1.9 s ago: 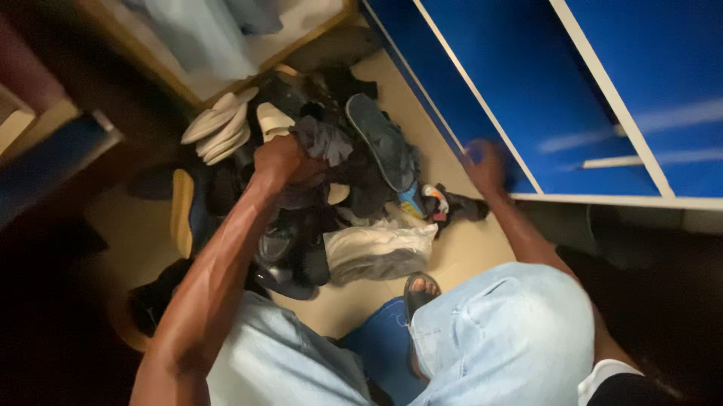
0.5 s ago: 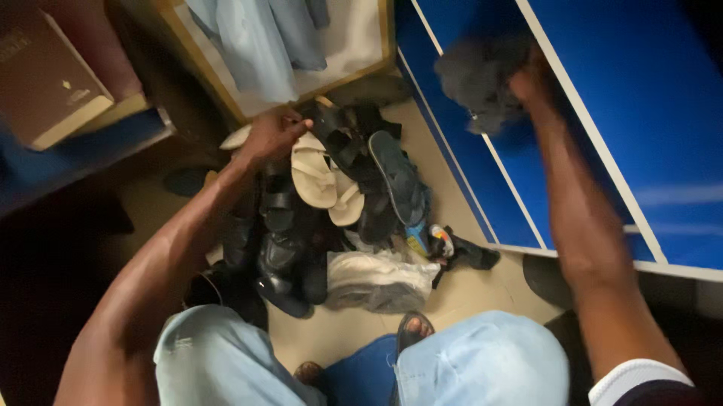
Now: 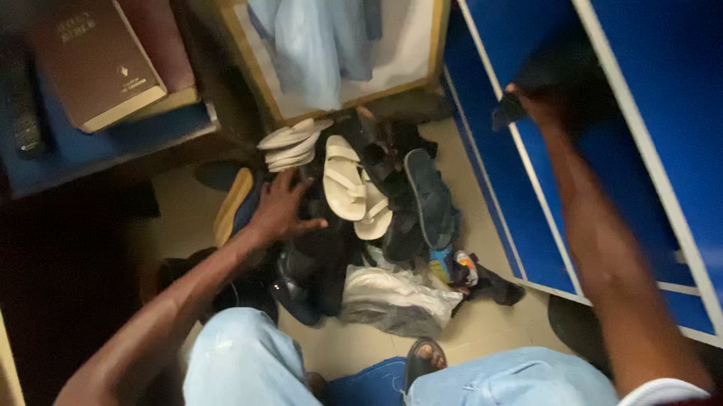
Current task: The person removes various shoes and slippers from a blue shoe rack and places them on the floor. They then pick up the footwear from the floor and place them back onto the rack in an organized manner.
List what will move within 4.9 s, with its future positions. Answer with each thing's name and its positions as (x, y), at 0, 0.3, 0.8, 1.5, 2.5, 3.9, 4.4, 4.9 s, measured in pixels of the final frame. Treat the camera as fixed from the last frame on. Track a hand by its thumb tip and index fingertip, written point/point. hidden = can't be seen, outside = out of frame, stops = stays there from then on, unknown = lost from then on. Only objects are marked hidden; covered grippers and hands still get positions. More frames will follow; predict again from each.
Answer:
dark grey cloth: (554, 79) (542, 36) (434, 84) (488, 255) (556, 32) hidden hidden hidden
left hand: (323, 226)/(309, 178) (329, 228)/(310, 178) (325, 245)/(306, 192) (331, 241)/(310, 188) (307, 233)/(292, 173) outside outside outside
right hand: (517, 98)/(537, 75) (500, 59)/(513, 32) (456, 86)/(452, 63) (491, 237)/(491, 221) (641, 101)/(653, 93) unknown

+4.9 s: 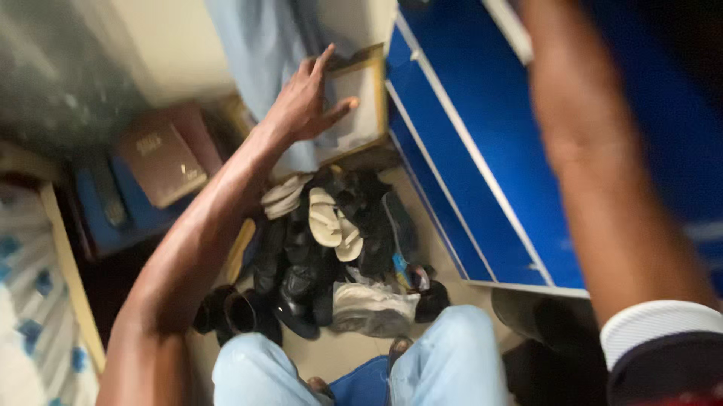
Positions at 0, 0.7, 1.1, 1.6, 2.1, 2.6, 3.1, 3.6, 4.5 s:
dark grey cloth: hidden (692, 219) hidden outside outside (435, 49) (547, 326) outside (418, 351)
left hand: (354, 105)/(328, 44) outside unknown

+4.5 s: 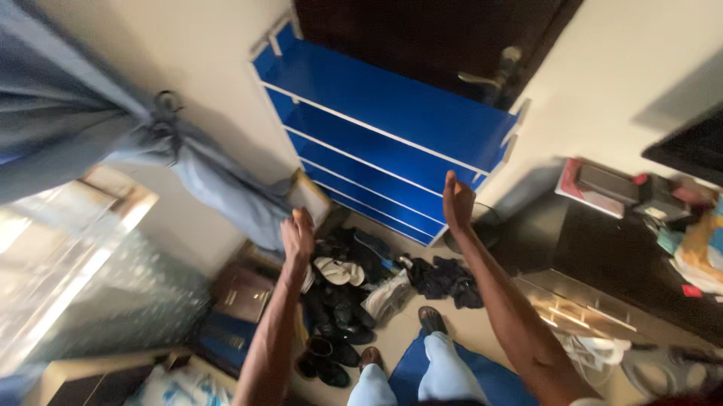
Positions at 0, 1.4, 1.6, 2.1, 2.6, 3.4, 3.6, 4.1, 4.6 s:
left hand: (301, 210)/(308, 226) (343, 279)/(323, 256) (344, 274)/(323, 256) (343, 284)/(324, 270) (346, 303)/(335, 293) (333, 308)/(316, 285) (332, 334)/(315, 320) (311, 362)/(307, 369) (317, 351)/(313, 357)
right hand: (451, 176)/(453, 198) (396, 273)/(425, 263) (394, 275)/(422, 266) (408, 296)/(425, 290) (398, 301)/(401, 300) (392, 313)/(406, 307) (380, 345)/(394, 342) (394, 370)/(396, 372) (390, 359)/(392, 361)

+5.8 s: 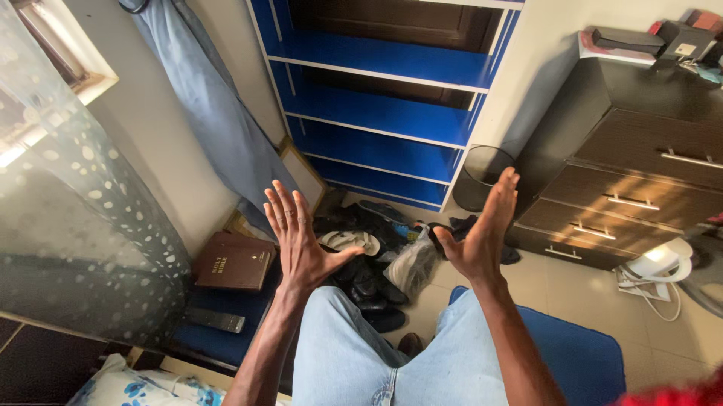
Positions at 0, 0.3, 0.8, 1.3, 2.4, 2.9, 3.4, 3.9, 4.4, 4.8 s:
left hand: (363, 249)/(295, 193) (359, 240)/(298, 187) (347, 199)/(323, 181) (342, 221)/(333, 223) (380, 147)/(297, 99) (362, 151)/(320, 114) outside (228, 11)/outside (221, 243)/(81, 275) (312, 327)/(312, 347)
right hand: (437, 231)/(496, 187) (427, 225)/(480, 179) (451, 194)/(487, 200) (453, 222)/(469, 246) (442, 123)/(504, 51) (428, 131)/(448, 74) outside outside (246, 64)/outside (305, 229)/(293, 232)

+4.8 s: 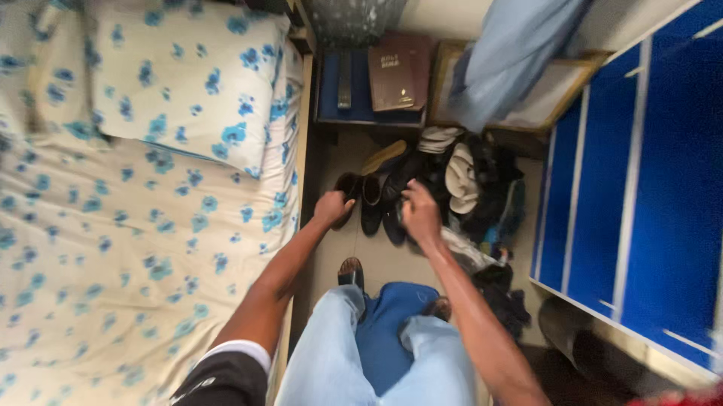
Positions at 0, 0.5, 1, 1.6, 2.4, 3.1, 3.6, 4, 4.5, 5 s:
black leather ankle boot: (343, 192) (338, 190) (331, 216) (523, 216) outside outside outside outside outside outside
black leather ankle boot: (371, 205) (364, 195) (377, 218) outside outside outside outside outside outside outside
left hand: (353, 201)/(341, 202) (343, 190)/(342, 194) (339, 179)/(325, 184) (701, 108)/outside outside outside outside outside outside outside
right hand: (407, 202)/(405, 191) (362, 194)/(363, 194) (377, 200)/(386, 206) outside outside outside outside outside outside outside

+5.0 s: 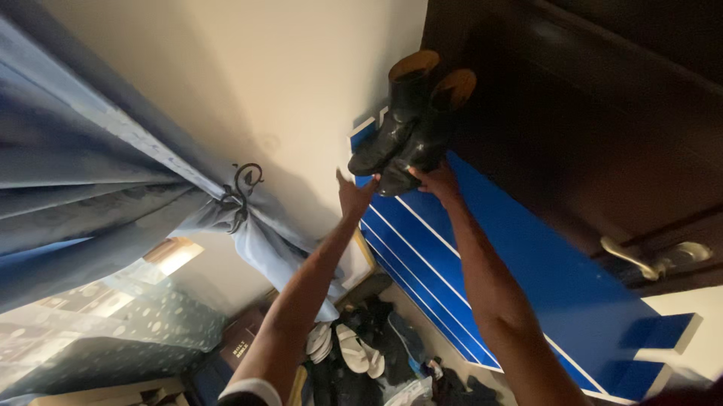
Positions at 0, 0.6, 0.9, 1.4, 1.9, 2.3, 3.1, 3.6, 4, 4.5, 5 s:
black leather ankle boot: (394, 122) (394, 122) (394, 122) (394, 122) (394, 122) (390, 120) (393, 132) (400, 105) (416, 98) (401, 105) (401, 105)
black leather ankle boot: (427, 138) (427, 149) (427, 154) (428, 146) stops
left hand: (380, 176)/(339, 169) (382, 181)/(384, 188) (378, 177)/(381, 189) (381, 188)/(380, 195) (379, 179)/(381, 177) (354, 161)/(360, 162) (351, 170)/(359, 168) (352, 264)/(368, 259) (343, 269)/(358, 253) (347, 145)/(357, 150) (348, 156)/(357, 161)
right hand: (408, 172)/(428, 147) (399, 190)/(419, 161) (399, 206)/(417, 174) (399, 209)/(405, 184) (401, 207)/(409, 185) (401, 206)/(411, 186) (410, 204)/(415, 189) (404, 151)/(367, 154) (370, 152)/(364, 160) (394, 173)/(384, 179) (368, 191)/(365, 197)

